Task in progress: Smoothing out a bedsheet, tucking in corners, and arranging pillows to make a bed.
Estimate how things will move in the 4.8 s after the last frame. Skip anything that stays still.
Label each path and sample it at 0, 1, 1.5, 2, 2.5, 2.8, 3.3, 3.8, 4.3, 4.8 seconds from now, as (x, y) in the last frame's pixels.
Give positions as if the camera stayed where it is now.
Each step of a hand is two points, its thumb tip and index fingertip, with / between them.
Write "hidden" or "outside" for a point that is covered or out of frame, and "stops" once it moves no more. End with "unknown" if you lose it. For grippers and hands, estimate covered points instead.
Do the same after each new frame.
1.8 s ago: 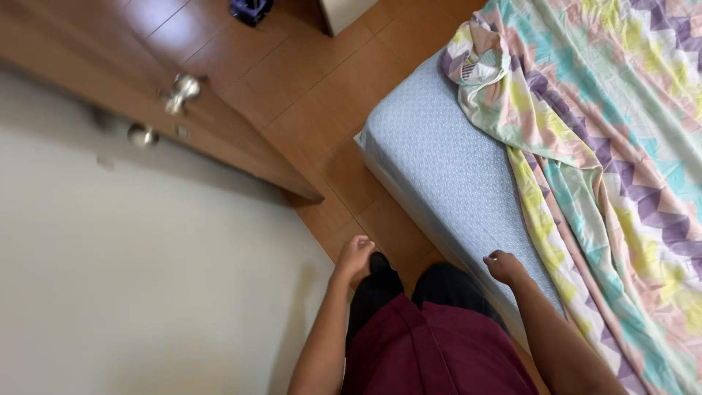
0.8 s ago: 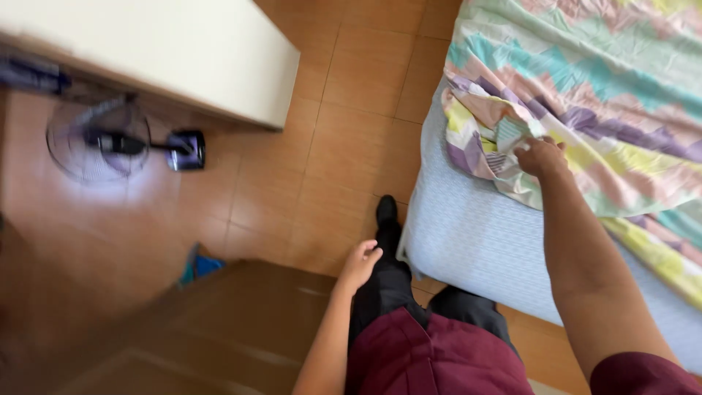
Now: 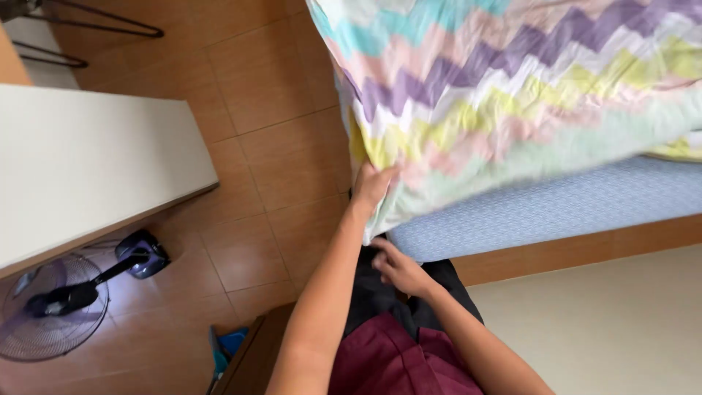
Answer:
pastel chevron bedsheet: (516, 77) (629, 59) (571, 58) (567, 118) (578, 139) (576, 167) (578, 166) outside outside outside
left hand: (401, 158)/(396, 144) (448, 168)/(448, 152) (374, 202)/(375, 200) (357, 281)/(359, 283) (353, 295)/(348, 297) (358, 292)/(354, 296) (379, 319)/(364, 316) (608, 295)/(591, 274) outside outside
right hand: (380, 263)/(376, 252) (549, 159)/(525, 169) (423, 231)/(428, 251) (636, 209)/(608, 188) (599, 270)/(582, 267) (598, 273)/(582, 269) (553, 314)/(548, 325) (583, 325)/(574, 329) outside outside

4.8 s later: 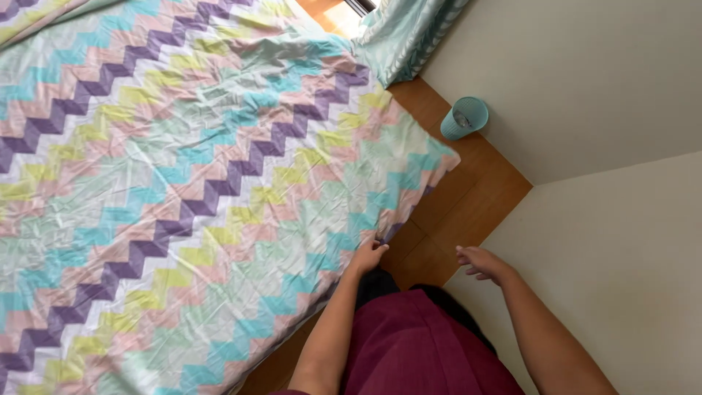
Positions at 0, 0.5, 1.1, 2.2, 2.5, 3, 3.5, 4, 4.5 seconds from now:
pastel chevron bedsheet: (175, 176) (246, 201) (336, 155) (155, 196) stops
left hand: (386, 245)/(378, 242) (388, 211)/(397, 221) (404, 212)/(402, 203) (418, 133)/(400, 140) (426, 104)/(406, 113) (388, 23)/(368, 37) outside outside outside
right hand: (457, 249)/(457, 257) (453, 154)/(454, 160) (480, 143)/(475, 150) (489, 119)/(486, 125) (492, 36)/(487, 34) outside outside outside outside

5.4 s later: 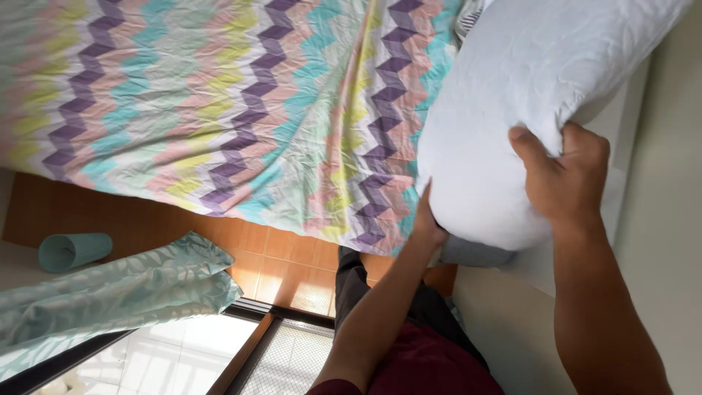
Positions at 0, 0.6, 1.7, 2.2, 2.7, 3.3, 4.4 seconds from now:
pastel chevron bedsheet: (230, 104) (230, 104) (386, 145) (372, 150) (375, 147) (132, 46) (132, 46)
white quilted pillow: (526, 110) (209, 50) stops
left hand: (430, 180)/(450, 172) (296, 207)/(291, 219) (362, 240)/(366, 250) (362, 238)/(367, 240) (340, 244)/(347, 241) (275, 250)/(281, 245) outside
right hand: (518, 130)/(529, 134) (377, 182)/(387, 178) (524, 248)/(527, 259) (481, 263)/(487, 265) (480, 262)/(473, 277) (319, 246)/(324, 238) outside

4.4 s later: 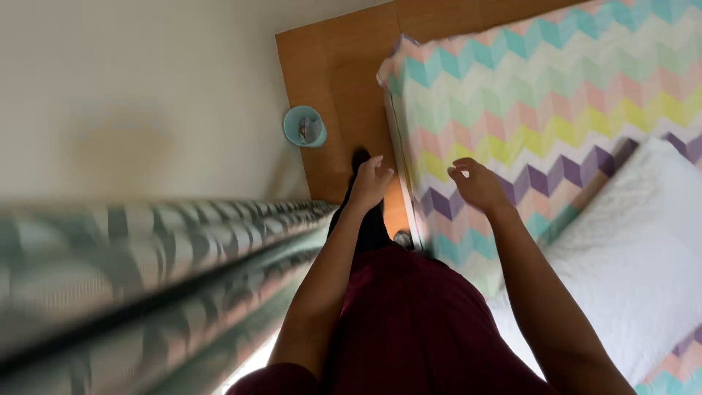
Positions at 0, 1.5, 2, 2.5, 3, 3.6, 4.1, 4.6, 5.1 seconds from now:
left hand: (391, 172)/(378, 158) outside outside outside outside outside outside outside outside
right hand: (451, 171)/(458, 165) outside outside outside outside outside outside outside outside

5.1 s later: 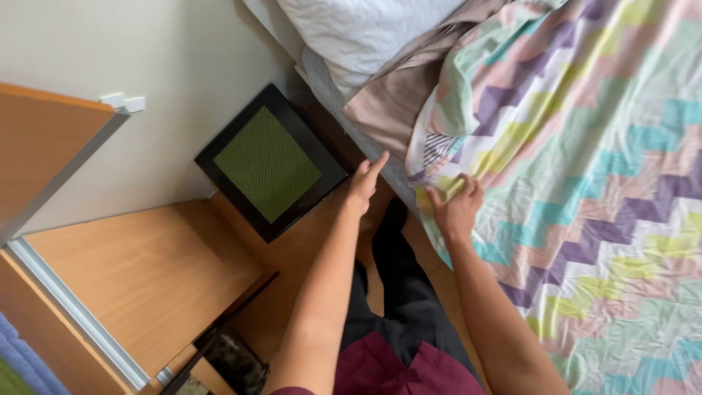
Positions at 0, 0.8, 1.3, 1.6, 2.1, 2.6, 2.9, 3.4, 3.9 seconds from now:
pastel chevron bedsheet: (592, 197) (592, 197) (592, 197) (592, 197) (592, 197) (592, 197) (592, 197) (646, 332) (498, 126)
white quilted pillow: (362, 33) (362, 33) (362, 33) (362, 33) (362, 33) outside (685, 179) (604, 229) hidden
folded brown and blue linens: (400, 93) (373, 108) (282, 144) (271, 156) (272, 142) stops
left hand: (383, 157)/(372, 159) (354, 131)/(350, 125) (220, 183)/(225, 176) (247, 211)/(235, 213) (322, 88)/(285, 66) (675, 36)/outside (668, 203)/(678, 184) (471, 120)/(475, 72) (338, 106)/(328, 109)
right hand: (430, 184)/(464, 175) (407, 194)/(377, 184) (307, 193)/(321, 180) (297, 223)/(314, 209) (383, 192)/(390, 183) (525, 159)/(511, 144) (670, 293)/(684, 289) (571, 300)/(561, 292) unknown

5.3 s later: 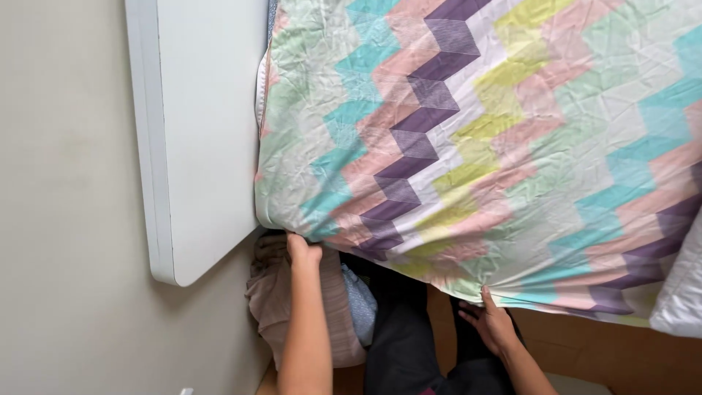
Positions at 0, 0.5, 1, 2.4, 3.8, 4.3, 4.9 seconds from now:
pastel chevron bedsheet: (494, 154) (507, 145) (464, 133) (640, 167) (519, 56) (510, 73) (438, 106)
white quilted pillow: (683, 285) (683, 285) (683, 285) outside outside outside hidden
left hand: (282, 226)/(298, 221) (292, 228)/(305, 219) (376, 231)/(383, 222) outside (275, 39)/outside (273, 114)/(267, 94) (277, 227)/(286, 220)
right hand: (485, 288)/(471, 290) (507, 280)/(500, 270) (597, 279)/(589, 270) outside (562, 213)/(626, 204) (559, 210)/(624, 199) (497, 197)/(526, 171)

